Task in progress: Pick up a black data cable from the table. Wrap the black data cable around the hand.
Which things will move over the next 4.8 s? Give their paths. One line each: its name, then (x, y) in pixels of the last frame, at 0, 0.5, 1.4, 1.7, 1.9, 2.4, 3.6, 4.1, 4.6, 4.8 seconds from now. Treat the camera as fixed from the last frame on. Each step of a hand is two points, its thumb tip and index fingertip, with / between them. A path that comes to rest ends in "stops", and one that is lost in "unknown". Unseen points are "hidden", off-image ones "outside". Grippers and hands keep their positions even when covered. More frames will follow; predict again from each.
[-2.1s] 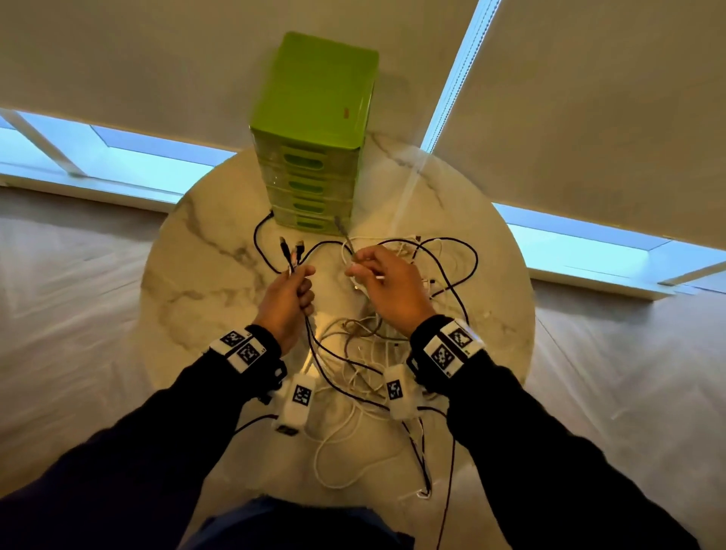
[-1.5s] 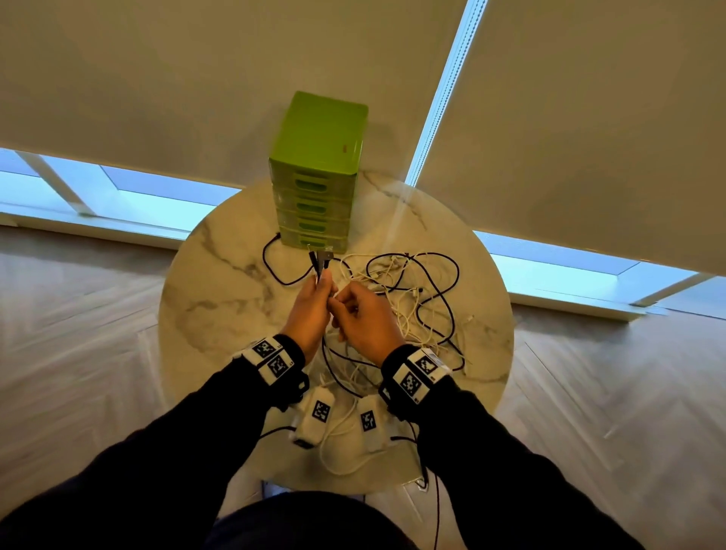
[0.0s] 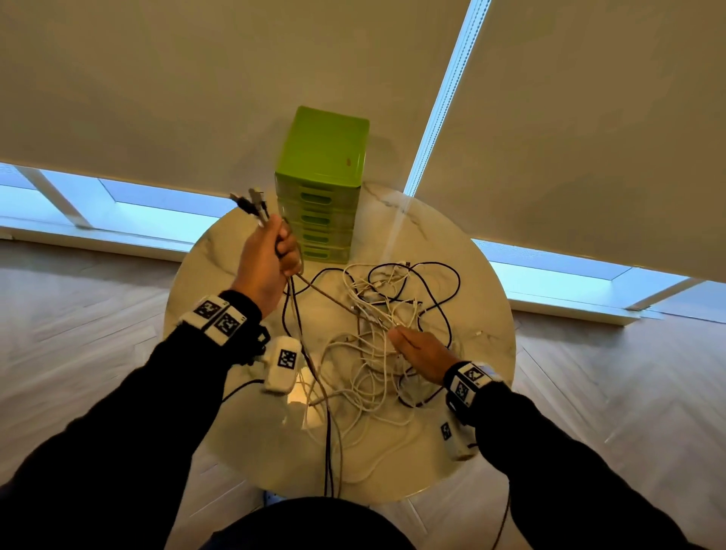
bundle of data cables: (290, 295) (323, 328) (319, 330) (344, 334) (364, 271) (453, 366) (481, 388) (452, 366) (464, 365) (473, 359)
dark gray data cable: (340, 304) (341, 283) (362, 262) (368, 301) (383, 306) (516, 366) (496, 407) (501, 357) (473, 401) (458, 398)
left hand: (273, 214)/(282, 234) (339, 269)/(343, 291) (331, 250)/(333, 264) (371, 266)/(371, 294) (386, 269)/(381, 281) (486, 309)/(488, 325) (509, 325)/(513, 345) (475, 302)/(485, 323) (488, 296)/(487, 314) (504, 293)/(508, 305)
right hand: (389, 333)/(397, 351) (344, 286)/(340, 301) (386, 271)/(382, 290) (369, 298)/(366, 310) (387, 313)/(387, 329) (527, 397)/(520, 391) (475, 418)/(480, 389) (514, 367)/(508, 377) (475, 417)/(497, 375) (435, 360)/(436, 362)

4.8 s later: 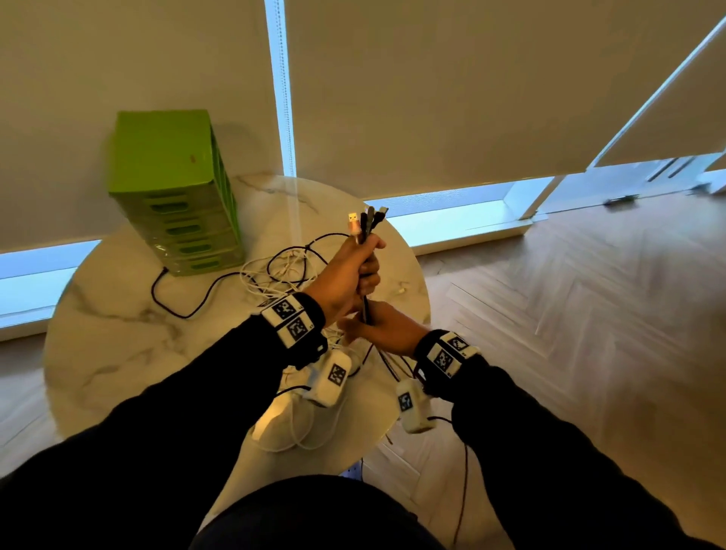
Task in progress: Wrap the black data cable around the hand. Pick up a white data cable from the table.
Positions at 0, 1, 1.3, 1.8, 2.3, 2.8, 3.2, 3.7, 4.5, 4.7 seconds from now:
bundle of data cables: (366, 308) (269, 335) (251, 336) (248, 327) (247, 324) (242, 332) (241, 339) (240, 341) (253, 343) (256, 342)
dark gray data cable: (365, 348) (308, 357) (292, 359) (303, 356) (301, 354) (302, 359) (298, 359) (298, 359) (307, 366) (308, 368)
white data cable: hidden hidden hidden hidden hidden hidden hidden (289, 288) (264, 212) (238, 255)
left hand: (371, 239)/(377, 249) (233, 243)/(240, 259) (214, 254)/(222, 271) (228, 253)/(227, 270) (231, 257)/(232, 273) (226, 264)/(227, 281) (226, 272)/(226, 289) (226, 279)/(225, 294) (241, 282)/(237, 279) (231, 268)/(238, 269)
right hand: (335, 323)/(340, 324) (307, 433)/(313, 403) (299, 318)/(311, 322) (296, 269)/(314, 268) (303, 310)/(311, 303) (285, 266)/(277, 267) (286, 284)/(289, 286) (313, 293)/(306, 283) (255, 204)/(256, 210) (233, 255)/(233, 257)

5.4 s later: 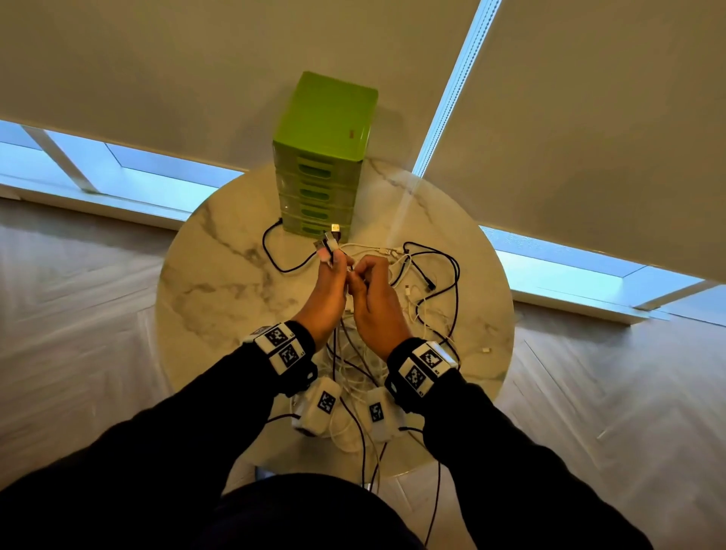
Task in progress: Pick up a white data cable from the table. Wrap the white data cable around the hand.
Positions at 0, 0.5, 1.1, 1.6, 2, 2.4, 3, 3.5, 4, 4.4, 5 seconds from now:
bundle of data cables: (338, 335) (320, 297) (324, 308) (283, 266) (306, 312) (312, 283) (289, 272) (363, 313) (471, 366) (462, 377) (457, 356)
white data cable: (349, 270) (348, 289) (338, 253) (334, 270) (345, 240) (342, 264) (357, 260) (402, 310) (481, 361) (530, 365) (474, 362)
left hand: (337, 246)/(355, 263) (286, 201)/(321, 219) (326, 234)/(343, 256) (257, 171)/(272, 189) (332, 231)/(344, 259) (299, 197)/(314, 213) (278, 184)/(291, 203) (379, 241)/(387, 256) (503, 296)/(510, 315) (510, 299)/(511, 325) (493, 289)/(493, 312)
right hand: (352, 273)/(355, 273) (359, 313)/(360, 331) (337, 255)/(328, 256) (375, 310)/(381, 326) (350, 245)/(353, 264) (355, 286)/(358, 309) (386, 266)/(384, 278) (430, 285)/(434, 298) (477, 371)/(464, 382) (556, 372)/(547, 383) (454, 380)/(459, 350)

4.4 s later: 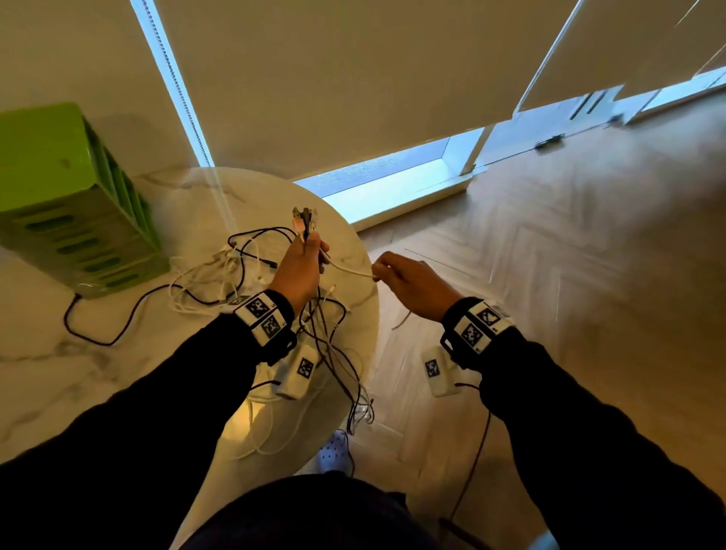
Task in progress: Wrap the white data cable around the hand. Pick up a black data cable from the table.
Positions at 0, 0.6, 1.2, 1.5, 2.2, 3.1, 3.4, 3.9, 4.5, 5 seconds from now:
bundle of data cables: (316, 318) (298, 305) (283, 309) (293, 307) (263, 308) (228, 333) (230, 335) (219, 332) (181, 339) (185, 336)
white data cable: (357, 272) (314, 300) hidden hidden hidden hidden hidden hidden hidden hidden
white data cable: hidden hidden hidden hidden hidden (269, 291) (280, 259) (204, 277) (171, 260) (165, 285)
left hand: (311, 231)/(326, 251) (290, 232)/(300, 251) (263, 235)/(273, 252) (284, 239)/(293, 254) (217, 226)/(207, 236) (207, 275)/(202, 282) (211, 287)/(201, 292) (178, 262)/(189, 275) (117, 261)/(131, 273) (133, 274)/(158, 282)
right hand: (374, 264)/(377, 276) (319, 323)/(312, 297) (359, 342)/(368, 300) (268, 344)/(285, 349) (295, 384)/(296, 347) (275, 296)/(290, 301) (278, 248)/(288, 252) (208, 283)/(218, 284) (179, 266)/(183, 274) (167, 288)/(173, 291)

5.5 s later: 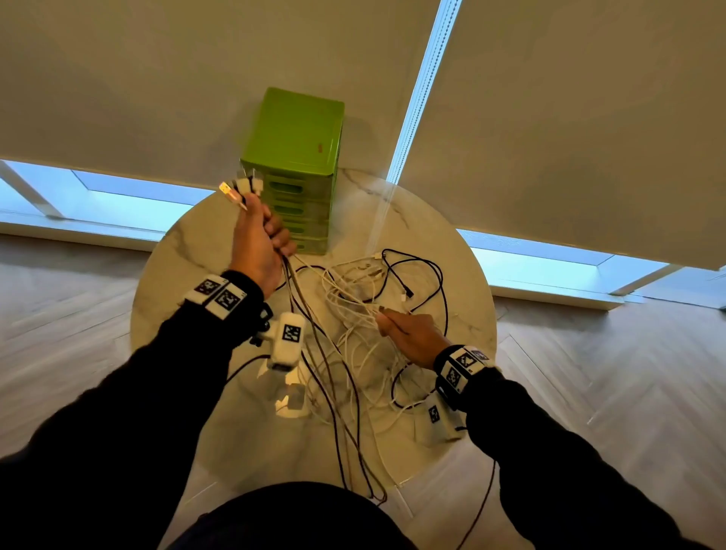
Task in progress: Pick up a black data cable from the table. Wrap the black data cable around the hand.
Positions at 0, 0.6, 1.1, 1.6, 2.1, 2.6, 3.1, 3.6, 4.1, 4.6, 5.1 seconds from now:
bundle of data cables: (298, 295) (310, 335) (314, 328) (260, 308) (305, 347) (296, 317) (241, 296) (342, 329) (408, 349) (422, 376) (390, 360)
white data cable: (346, 295) (326, 271) (332, 293) (318, 275) (321, 258) (319, 274) (300, 262) (369, 281) (492, 336) (447, 363) (467, 346)
left hand: (248, 194)/(267, 216) (309, 256)/(321, 280) (299, 248)/(312, 266) (208, 189)/(225, 209) (307, 250)/(323, 264) (282, 236)/(292, 242) (212, 198)/(215, 207) (362, 232)/(368, 243) (436, 256)/(439, 278) (449, 290)/(451, 309) (405, 271)/(411, 292)
right hand: (379, 315)/(383, 334) (327, 279)/(330, 291) (340, 310)/(351, 325) (375, 296)/(381, 308) (326, 262)/(327, 271) (333, 286)/(340, 304) (367, 290)/(375, 303) (365, 293)/(363, 301) (515, 367)/(514, 375) (433, 391)/(442, 353) (476, 360)/(477, 373)

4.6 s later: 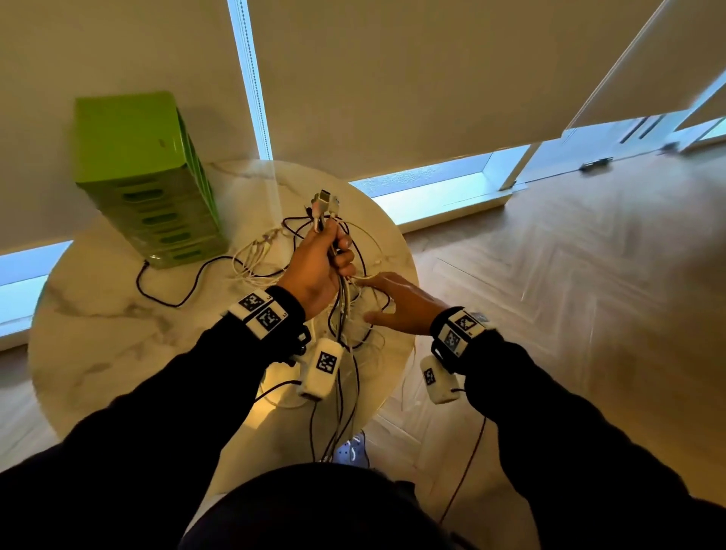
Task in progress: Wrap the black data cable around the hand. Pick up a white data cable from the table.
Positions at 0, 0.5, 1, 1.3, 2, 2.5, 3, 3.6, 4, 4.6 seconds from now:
bundle of data cables: (341, 304) (315, 307) (332, 310) (338, 294) (357, 269) (292, 282) (256, 314) (245, 328) (246, 328) (243, 341)
white data cable: (357, 284) (373, 265) hidden hidden hidden hidden hidden hidden hidden hidden
white data cable: hidden hidden hidden hidden hidden hidden hidden (251, 258) (251, 253) (237, 232)
left hand: (332, 222)/(339, 236) (292, 225)/(305, 240) (332, 228)/(323, 247) (304, 228)/(308, 234) (325, 222)/(341, 232) (252, 195)/(259, 204) (206, 240)/(210, 253) (209, 275)/(212, 282) (212, 278)/(214, 284) (208, 283)/(209, 294)
right hand: (363, 317)/(360, 283) (387, 274)/(394, 286) (315, 355)/(307, 317) (331, 329)/(355, 340) (368, 274)/(388, 291) (307, 367)/(306, 338) (296, 305)/(315, 314) (253, 269)/(250, 270) (264, 263)/(263, 265) (237, 226)/(236, 222)

